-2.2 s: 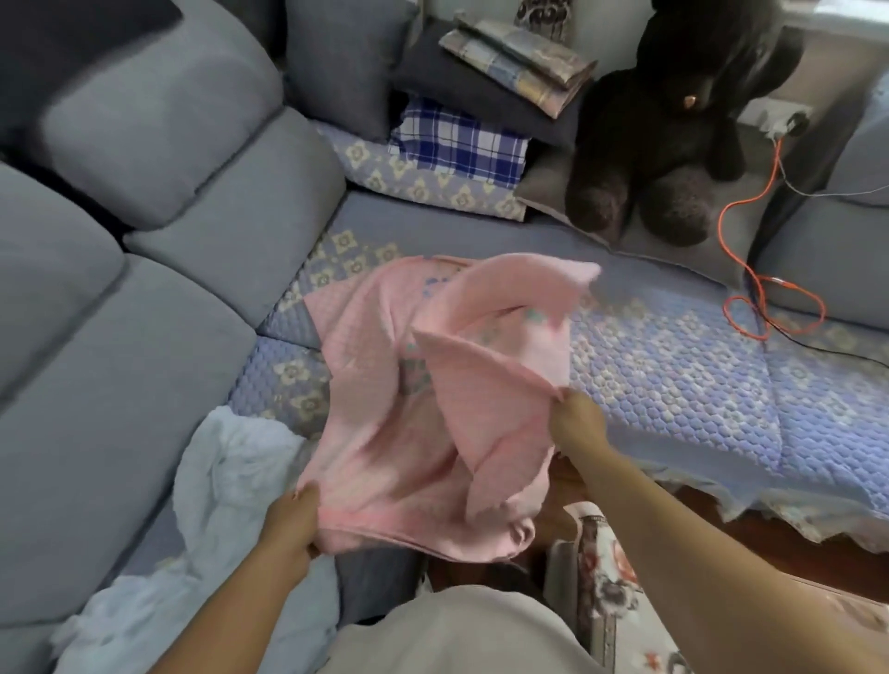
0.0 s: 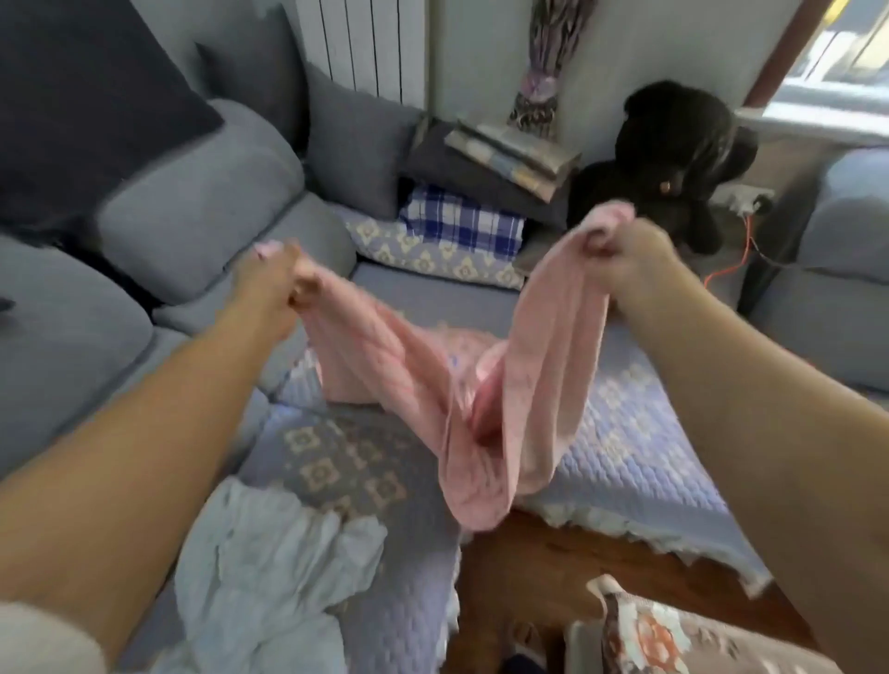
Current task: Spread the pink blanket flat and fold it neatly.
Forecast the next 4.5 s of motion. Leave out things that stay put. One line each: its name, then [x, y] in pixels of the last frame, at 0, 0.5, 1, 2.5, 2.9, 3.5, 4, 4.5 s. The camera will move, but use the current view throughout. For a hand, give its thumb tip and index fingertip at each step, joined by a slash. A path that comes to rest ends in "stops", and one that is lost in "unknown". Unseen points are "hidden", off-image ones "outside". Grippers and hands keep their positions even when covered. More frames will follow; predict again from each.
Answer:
pink floral blanket: hidden [425, 412] [410, 454] hidden [406, 458] [425, 490] [429, 467] [415, 438]

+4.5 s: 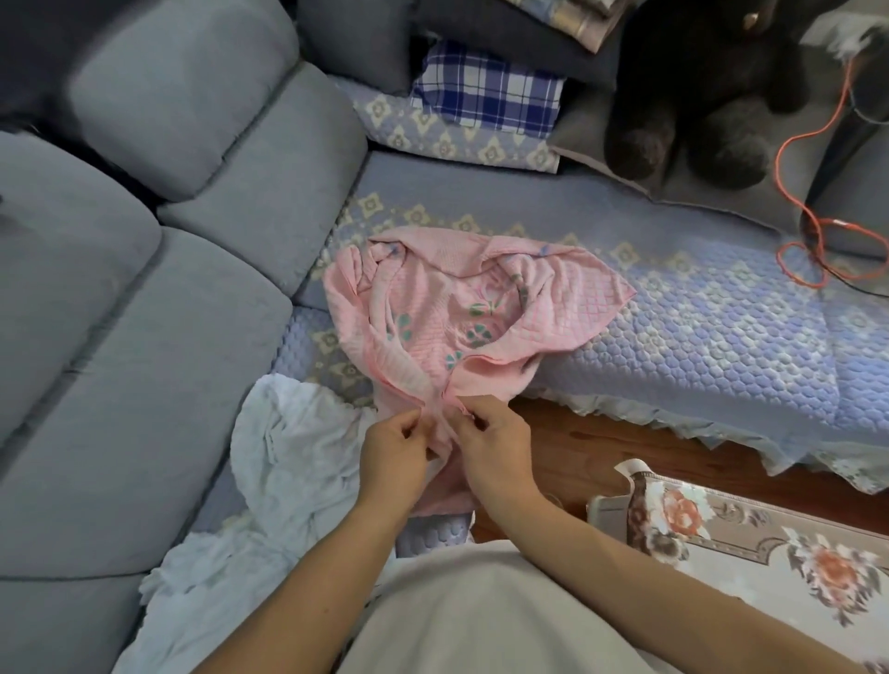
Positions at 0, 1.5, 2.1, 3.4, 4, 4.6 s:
pink floral blanket: [451, 327] [450, 318] [449, 314] [449, 312] [465, 318] [479, 335]
left hand: [429, 417]/[426, 446] [413, 390]/[423, 397] [409, 384]/[428, 402] [420, 387]/[433, 407] [440, 380]/[423, 375] [414, 341]/[441, 308]
right hand: [452, 412]/[448, 417] [421, 411]/[420, 398] [428, 389]/[425, 393] [430, 391]/[429, 403] [474, 335]/[436, 356] [508, 464]/[503, 457]

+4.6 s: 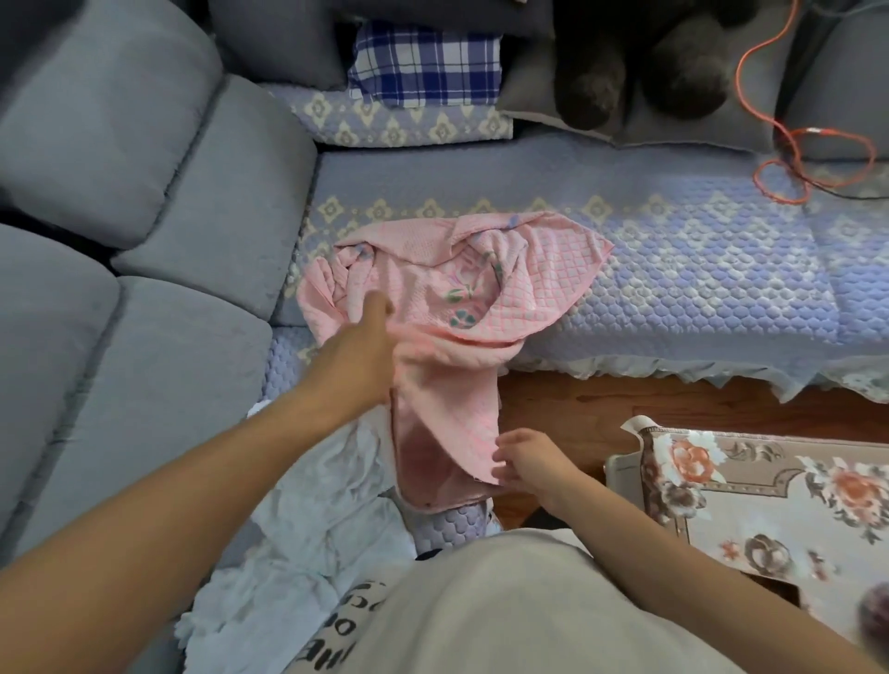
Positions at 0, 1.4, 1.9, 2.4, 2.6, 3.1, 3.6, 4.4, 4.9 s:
pink floral blanket: [442, 331] [464, 203] [398, 268] [403, 289] [409, 289] [453, 273] [496, 199] [511, 219] [506, 232]
left hand: [370, 353]/[391, 315] outside [71, 75]/[54, 37] [114, 131]/[95, 78] [128, 146]/[116, 98] [181, 139]/[182, 97] [167, 32]/outside [210, 128]/[203, 78] [218, 116]/[220, 71]
right hand: [499, 454]/[495, 446] [631, 400]/[629, 396] [710, 256]/[709, 238] [691, 310]/[693, 305] [670, 335]/[665, 305] [743, 290]/[765, 237] [737, 188]/[742, 185] [750, 177]/[752, 170] [736, 221]/[725, 231]

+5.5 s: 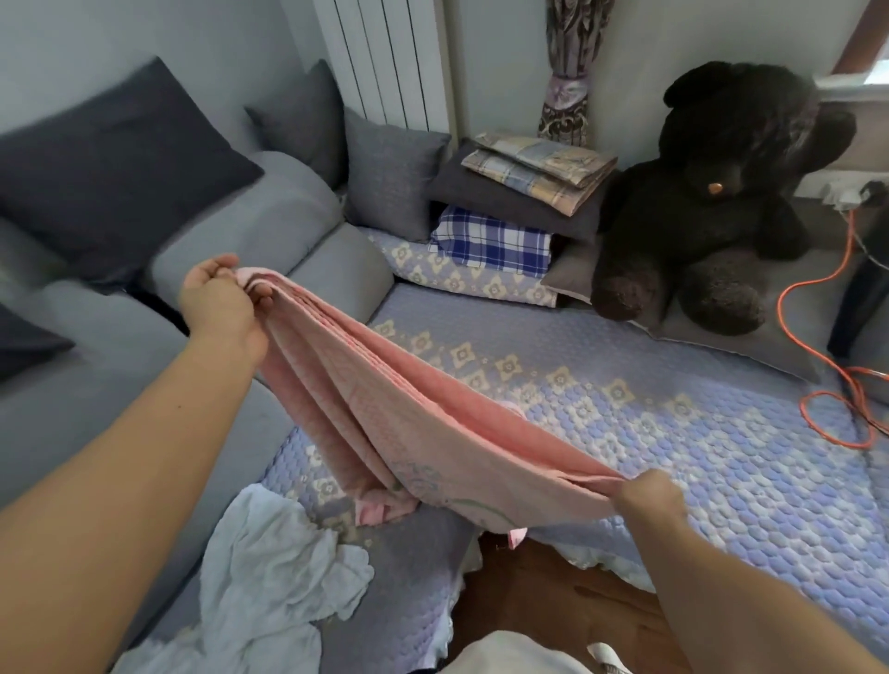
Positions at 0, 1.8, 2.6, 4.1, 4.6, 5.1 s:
pink floral blanket: [410, 424] hidden [416, 252] [613, 403] [581, 408] [518, 398]

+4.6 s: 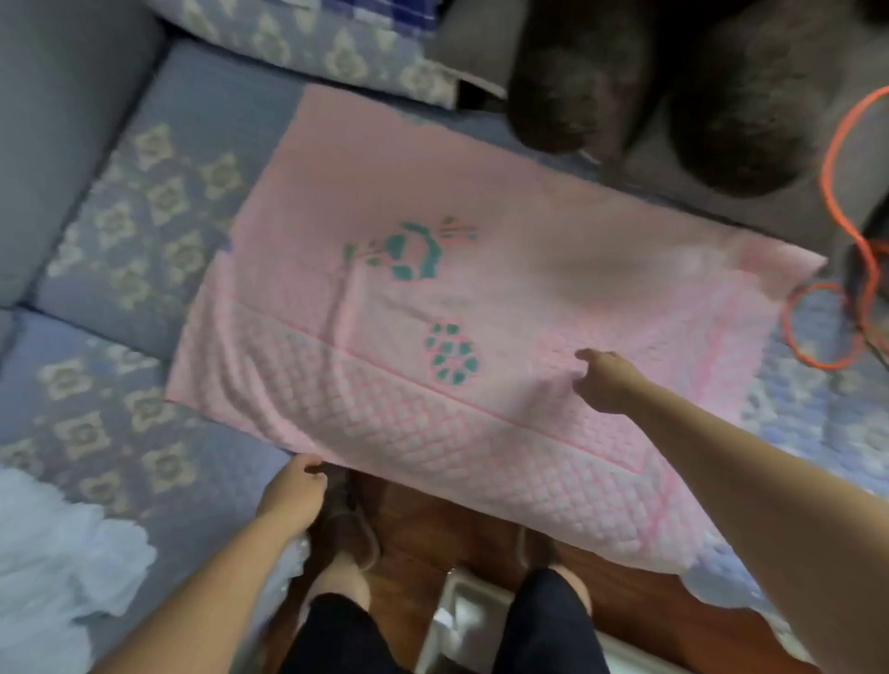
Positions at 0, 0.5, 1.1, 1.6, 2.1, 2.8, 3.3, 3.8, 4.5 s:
pink floral blanket: [465, 320] [374, 292] [341, 287] [328, 297] [335, 291] [323, 297] [318, 303] [363, 306] [417, 316]
left hand: [318, 481]/[320, 466] [177, 388]/[167, 393] [165, 382]/[165, 359] [153, 377]/[174, 388] [156, 401]/[161, 400] [148, 395]/[159, 394] [147, 397]/[162, 396] [143, 397]/[135, 391] [114, 387]/[118, 377]
right hand: [576, 381]/[579, 354] [256, 383]/[249, 375] [169, 356]/[167, 371] [149, 369]/[143, 377] [175, 326]/[156, 325] [155, 374]/[158, 365] [148, 385]/[151, 384] [270, 420]/[267, 432] [329, 321]/[349, 297]

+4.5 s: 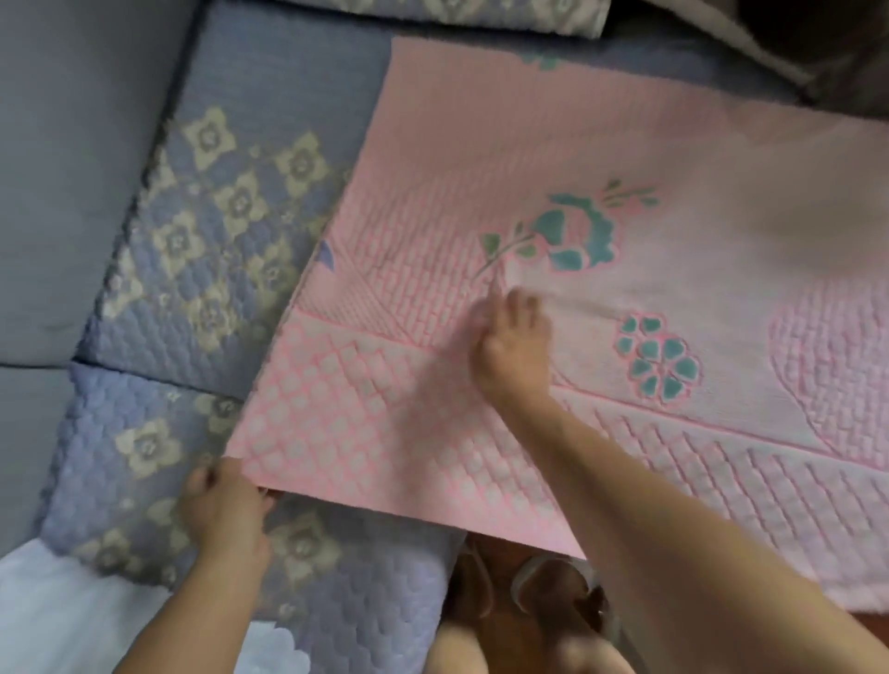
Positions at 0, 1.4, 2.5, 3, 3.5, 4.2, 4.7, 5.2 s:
pink floral blanket: [597, 313] [762, 334] [757, 350] outside outside [829, 243] [834, 250] [822, 248]
left hand: [236, 462]/[236, 447] [617, 437]/[628, 452] [653, 435]/[620, 428] [613, 507]/[601, 552] [794, 596]/[868, 617] [561, 533]/[642, 585] [610, 527]/[653, 569] [620, 526]/[668, 550]
right hand: [484, 335]/[502, 300] [847, 485]/[856, 451] outside outside outside [678, 612]/[648, 523] [627, 600]/[626, 484] [650, 553]/[639, 485]

